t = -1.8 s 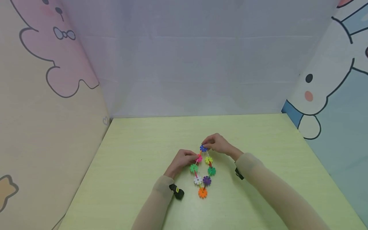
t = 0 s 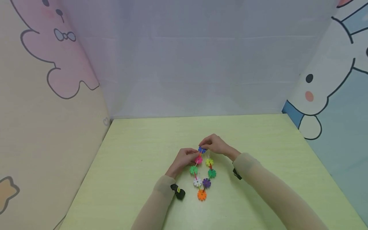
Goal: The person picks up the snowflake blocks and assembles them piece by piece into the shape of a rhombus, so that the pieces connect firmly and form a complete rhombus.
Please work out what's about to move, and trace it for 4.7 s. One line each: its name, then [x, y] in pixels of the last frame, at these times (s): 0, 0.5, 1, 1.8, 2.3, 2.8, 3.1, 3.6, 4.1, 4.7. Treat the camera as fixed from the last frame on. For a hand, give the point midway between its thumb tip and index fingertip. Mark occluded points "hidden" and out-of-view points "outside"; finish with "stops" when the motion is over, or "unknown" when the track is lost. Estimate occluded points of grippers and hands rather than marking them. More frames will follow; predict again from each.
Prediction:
right hand: [200, 146] [198, 147] [207, 155] [206, 159] stops

